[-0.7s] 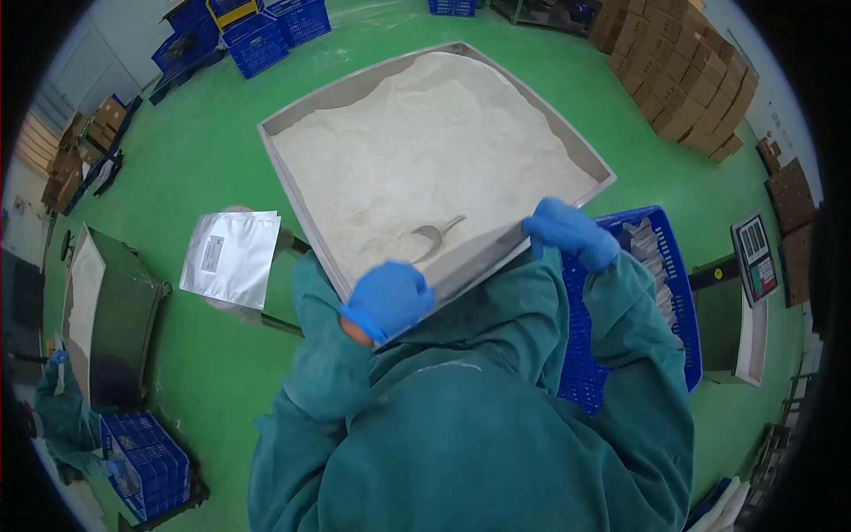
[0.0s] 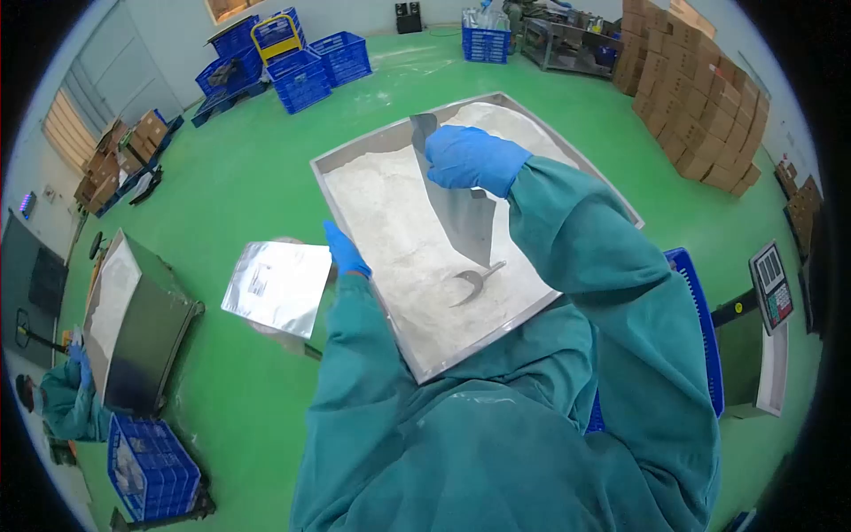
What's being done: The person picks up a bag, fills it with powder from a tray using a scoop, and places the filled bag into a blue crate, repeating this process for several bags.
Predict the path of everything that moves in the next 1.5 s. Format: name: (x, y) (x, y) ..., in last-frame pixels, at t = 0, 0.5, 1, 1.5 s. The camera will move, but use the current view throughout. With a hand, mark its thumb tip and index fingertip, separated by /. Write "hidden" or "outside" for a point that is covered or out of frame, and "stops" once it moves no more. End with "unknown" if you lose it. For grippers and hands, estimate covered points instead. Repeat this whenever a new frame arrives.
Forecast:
silver foil bag: (460, 206) (684, 203) (654, 296) (627, 293)
left hand: (332, 215)/(340, 207) (453, 192)/(459, 187) (429, 221)/(424, 235) (445, 218)/(439, 238)
right hand: (438, 174)/(449, 165) (698, 161)/(709, 175) (659, 280)/(662, 286) (626, 284)/(626, 287)

